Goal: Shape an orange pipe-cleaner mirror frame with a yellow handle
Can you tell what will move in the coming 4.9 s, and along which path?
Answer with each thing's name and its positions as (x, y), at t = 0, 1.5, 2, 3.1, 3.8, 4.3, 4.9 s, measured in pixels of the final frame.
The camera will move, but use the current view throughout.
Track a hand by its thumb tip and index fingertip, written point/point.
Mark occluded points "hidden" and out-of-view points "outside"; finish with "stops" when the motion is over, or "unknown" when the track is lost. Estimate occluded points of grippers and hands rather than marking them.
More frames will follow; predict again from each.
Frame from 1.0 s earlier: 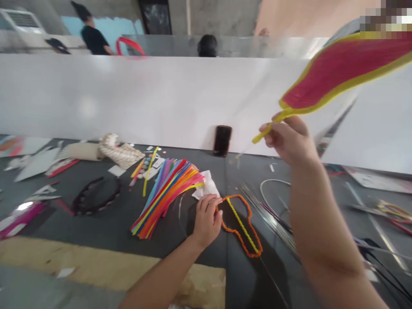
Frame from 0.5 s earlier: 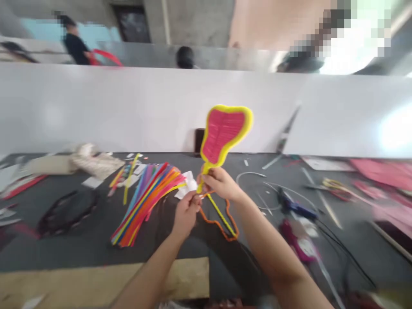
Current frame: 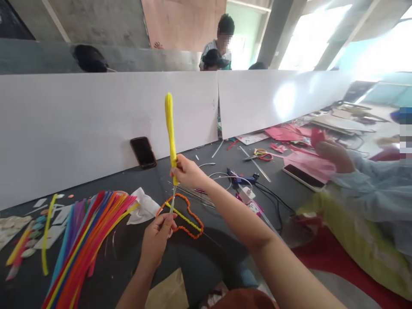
pink pipe-cleaner mirror with yellow rim and handle: (171, 127) (167, 137) stops
orange pipe-cleaner frame with yellow spine: (182, 215) (182, 215) (184, 218) (171, 191) (136, 194) (153, 182) (139, 188)
left hand: (174, 214)/(177, 216) (147, 230)/(153, 227) (177, 249)/(181, 246) (191, 230)/(194, 230) (173, 222)/(174, 225) stops
right hand: (175, 170)/(175, 167) (182, 198)/(182, 195) (220, 245)/(221, 251) (195, 247)/(193, 252) (186, 238)/(185, 237) (177, 232)/(179, 235) (179, 229)/(180, 231)

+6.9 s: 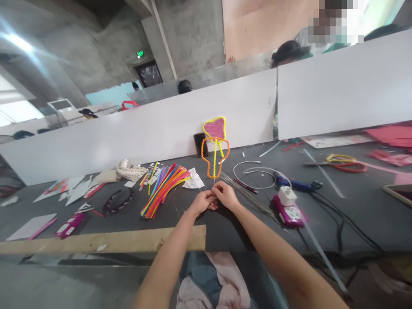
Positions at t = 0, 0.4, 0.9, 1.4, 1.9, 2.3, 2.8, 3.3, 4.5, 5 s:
orange pipe-cleaner frame with yellow spine: (215, 157) (217, 159) (219, 152) (223, 158) (207, 159) (182, 159) (193, 160) (192, 155) (228, 160) (230, 170)
left hand: (221, 195)/(218, 197) (220, 199)/(220, 199) (211, 191)/(212, 192) (210, 192)/(214, 191) (211, 189)/(215, 186) (200, 183)/(201, 187) (205, 186)/(205, 187) (206, 187)/(208, 188) (207, 193)/(210, 195) (202, 194)/(204, 195)
right hand: (214, 188)/(215, 190) (215, 188)/(217, 190) (216, 184)/(218, 187) (217, 189)/(218, 191) (210, 193)/(212, 196) (208, 196)/(209, 200) (208, 199)/(209, 203) (208, 195)/(211, 202) (245, 159)/(250, 148) (245, 160)/(247, 154)

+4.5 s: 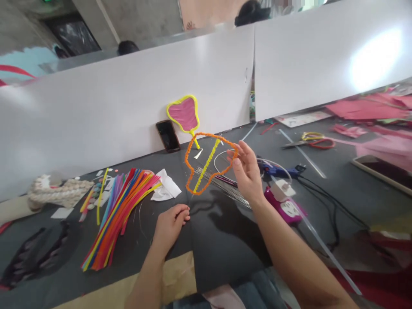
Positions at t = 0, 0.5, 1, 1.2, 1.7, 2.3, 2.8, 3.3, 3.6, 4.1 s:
orange pipe-cleaner frame with yellow spine: (209, 161) (212, 173) (214, 173) (213, 174) (204, 178) (203, 183) (204, 180) (163, 152) (201, 152) (197, 162)
left hand: (186, 210)/(190, 209) (179, 212)/(183, 210) (179, 212)/(182, 211) (176, 212)/(181, 211) (161, 208)/(164, 206) (159, 209)/(164, 206) (164, 210)/(169, 209) (184, 212)/(183, 212) (200, 210)/(201, 211) (198, 218)/(203, 217)
right hand: (235, 160)/(239, 142) (234, 160)/(234, 150) (236, 158)/(235, 154) (237, 158)/(236, 154) (229, 163)/(224, 165) (227, 174)/(224, 173) (228, 166)/(226, 167) (203, 192)/(200, 190) (196, 204)/(194, 204) (199, 209)/(200, 216)

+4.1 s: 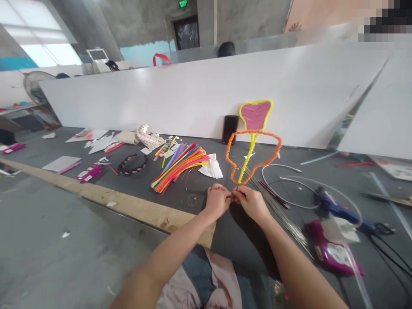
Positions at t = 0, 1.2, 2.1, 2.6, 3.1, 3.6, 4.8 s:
orange pipe-cleaner frame with yellow spine: (251, 154) (249, 158) (244, 157) (244, 157) (264, 153) (264, 150) (210, 142)
long yellow pipe cleaner: (167, 152) (167, 152) (167, 152) (148, 125) (214, 162) (240, 171) (238, 196)
left hand: (229, 198)/(234, 201) outside (165, 164)/(163, 165) (156, 151)/(160, 153) (225, 181)/(222, 184) (237, 198)/(234, 201) (216, 172)/(214, 176)
right hand: (236, 191)/(234, 197) (231, 195)/(233, 200) (229, 193)/(231, 200) (228, 194)/(231, 200) (234, 189)/(234, 195) (236, 185)/(233, 191) (237, 201)/(237, 208)

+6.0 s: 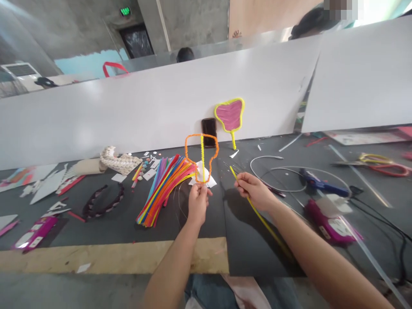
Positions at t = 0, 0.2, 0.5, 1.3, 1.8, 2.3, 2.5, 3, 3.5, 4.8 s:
orange pipe-cleaner frame with yellow spine: (202, 156) (220, 158) (237, 164) (237, 163) (235, 163) (217, 158) (214, 156) (219, 159) (222, 159) (215, 162)
long yellow pipe cleaner: (259, 215) (255, 212) (250, 215) (247, 216) (246, 216) (248, 223) (256, 230) (262, 236) (257, 237) (256, 237)
left hand: (208, 184)/(205, 189) (220, 189)/(215, 195) (230, 194)/(224, 200) (229, 193)/(222, 198) (227, 193)/(224, 197) (219, 188)/(216, 193) (218, 188)/(215, 189) (225, 193)/(222, 194) (227, 194)/(225, 195) (224, 194)/(223, 190)
right hand: (236, 180)/(235, 180) (248, 173)/(244, 171) (246, 172)/(239, 171) (243, 175)/(242, 175) (242, 176)/(239, 172) (244, 172)/(236, 177) (233, 184)/(228, 189) (226, 191)/(223, 195) (227, 189)/(227, 193) (227, 192)/(225, 197)

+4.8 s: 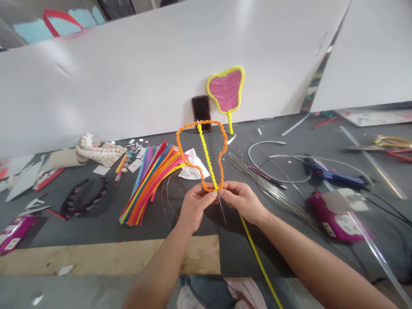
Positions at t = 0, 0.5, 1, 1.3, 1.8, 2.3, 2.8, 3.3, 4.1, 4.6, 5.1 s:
orange pipe-cleaner frame with yellow spine: (205, 153) (200, 154) (188, 157) (186, 159) (187, 159) (186, 159) (188, 159) (188, 160) (174, 166) (170, 166) (175, 162)
long yellow pipe cleaner: (251, 242) (255, 244) (256, 246) (257, 247) (258, 246) (259, 246) (258, 245) (257, 243) (244, 236) (231, 240) (247, 228)
left hand: (216, 192)/(215, 186) (215, 193)/(212, 189) (215, 192)/(214, 188) (216, 193)/(216, 189) (215, 191)/(214, 189) (215, 191)/(212, 190) (215, 193)/(212, 190) (216, 195)/(215, 195) (204, 186)/(201, 189) (203, 183)/(200, 186) (207, 186)/(206, 187)
right hand: (218, 190)/(217, 195) (218, 192)/(214, 194) (219, 191)/(215, 196) (219, 191)/(216, 197) (220, 190)/(217, 197) (219, 190)/(218, 196) (219, 190)/(221, 199) (220, 192)/(229, 201) (211, 200)/(208, 201) (208, 211)/(204, 217) (221, 195)/(216, 201)

